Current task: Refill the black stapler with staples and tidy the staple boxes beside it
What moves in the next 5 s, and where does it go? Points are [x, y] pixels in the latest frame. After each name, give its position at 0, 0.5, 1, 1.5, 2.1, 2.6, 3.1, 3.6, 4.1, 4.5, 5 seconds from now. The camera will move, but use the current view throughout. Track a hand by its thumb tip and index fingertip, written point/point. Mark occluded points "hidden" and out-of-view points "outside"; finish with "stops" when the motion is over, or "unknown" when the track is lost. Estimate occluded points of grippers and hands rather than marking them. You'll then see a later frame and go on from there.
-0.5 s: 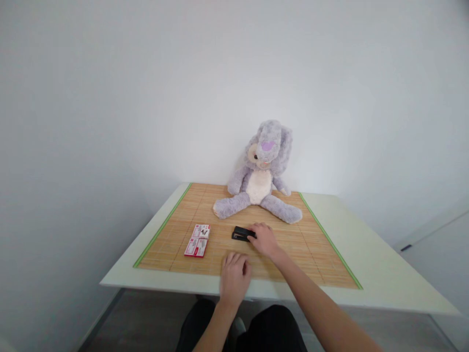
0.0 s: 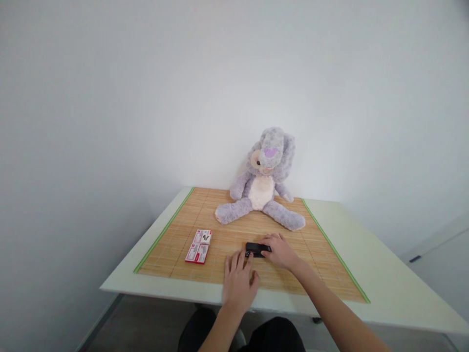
black stapler: [257, 249] [263, 251] [270, 252] stops
red and white staple box: [202, 254] [202, 254] [202, 254] [202, 254] [212, 258] [265, 276] [268, 275] [266, 274] [258, 274] [257, 275] [266, 274]
left hand: [256, 273]/[255, 254] [254, 272]/[255, 254] [255, 272]/[255, 254] [246, 269]/[252, 256] [216, 271]/[218, 255] [260, 283]/[264, 263] [265, 283]/[265, 261] [258, 281]/[256, 269] stops

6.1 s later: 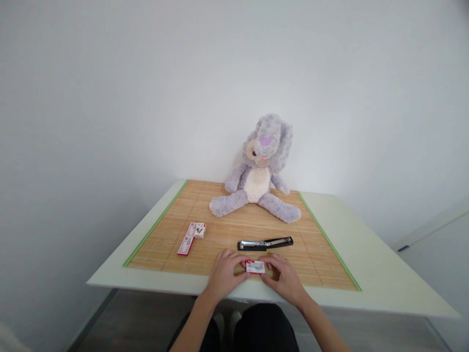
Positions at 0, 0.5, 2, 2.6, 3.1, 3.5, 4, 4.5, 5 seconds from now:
black stapler: [265, 243] [265, 243] [261, 245] [265, 244] [261, 244] [257, 244] [251, 242] [268, 246] [265, 254]
red and white staple box: [255, 267] [254, 265] [255, 267] [255, 267] [255, 267] [255, 267] [255, 267] [244, 258] [244, 258]
left hand: [250, 275]/[252, 261] [250, 269]/[249, 257] [244, 260]/[249, 247] [251, 268]/[250, 247] [255, 272]/[250, 248] [255, 271]/[250, 248] [255, 277]/[251, 249] [246, 269]/[241, 261] [243, 272]/[245, 246]
right hand: [263, 273]/[260, 262] [264, 268]/[261, 256] [255, 246]/[256, 245] [283, 245]/[281, 231] unknown

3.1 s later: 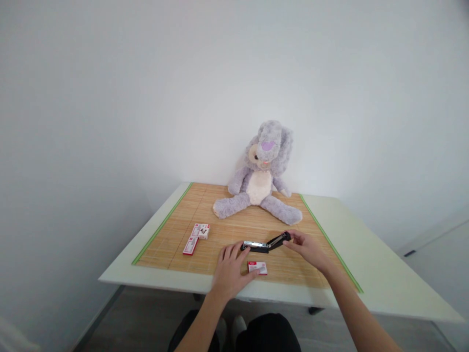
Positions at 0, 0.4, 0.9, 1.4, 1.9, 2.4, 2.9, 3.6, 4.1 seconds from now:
black stapler: [263, 245] [259, 245] [254, 243] [270, 247] [268, 255] stops
red and white staple box: [257, 268] [257, 268] [257, 268] [247, 258] [247, 258] [256, 261] stops
left hand: [258, 271]/[253, 248] [258, 271]/[253, 249] [258, 276]/[254, 250] [249, 269]/[244, 261] [246, 272]/[248, 247] [260, 279]/[258, 253] [264, 281]/[260, 253] [222, 250]/[219, 237] [196, 249]/[189, 240]

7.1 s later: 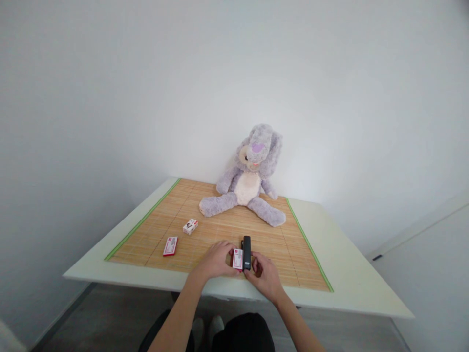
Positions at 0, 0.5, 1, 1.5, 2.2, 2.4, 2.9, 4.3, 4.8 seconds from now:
red and white staple box: [170, 246] [170, 246] [171, 246] [217, 251] [239, 257] stops
small white staple box: [191, 226] [191, 226] [191, 226] [191, 226] [191, 226] [191, 226] [190, 228] [237, 242] [237, 243]
left hand: [239, 275]/[238, 256] [241, 275]/[240, 252] [177, 255]/[173, 233] [217, 262]/[214, 241] [243, 272]/[239, 245] [219, 247]/[217, 238] [194, 232]/[187, 224] [235, 239]/[236, 238] [230, 245]/[232, 238]

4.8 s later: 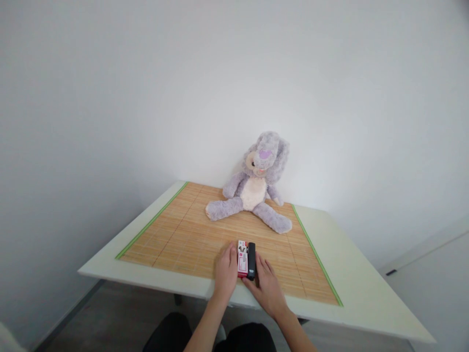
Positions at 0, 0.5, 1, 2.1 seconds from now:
black stapler: [251, 260] [254, 259] [296, 268] [300, 268]
red and white staple box: [243, 263] [247, 261] [289, 267] [293, 272]
small white staple box: [243, 247] [244, 248] [282, 255] [286, 256]
left hand: [235, 250]/[237, 242] [250, 260]/[244, 246] [295, 277]/[279, 254] [285, 276]/[288, 258]
right hand: [247, 279]/[252, 254] [253, 280]/[254, 256] [296, 288]/[292, 267] [299, 288]/[295, 268]

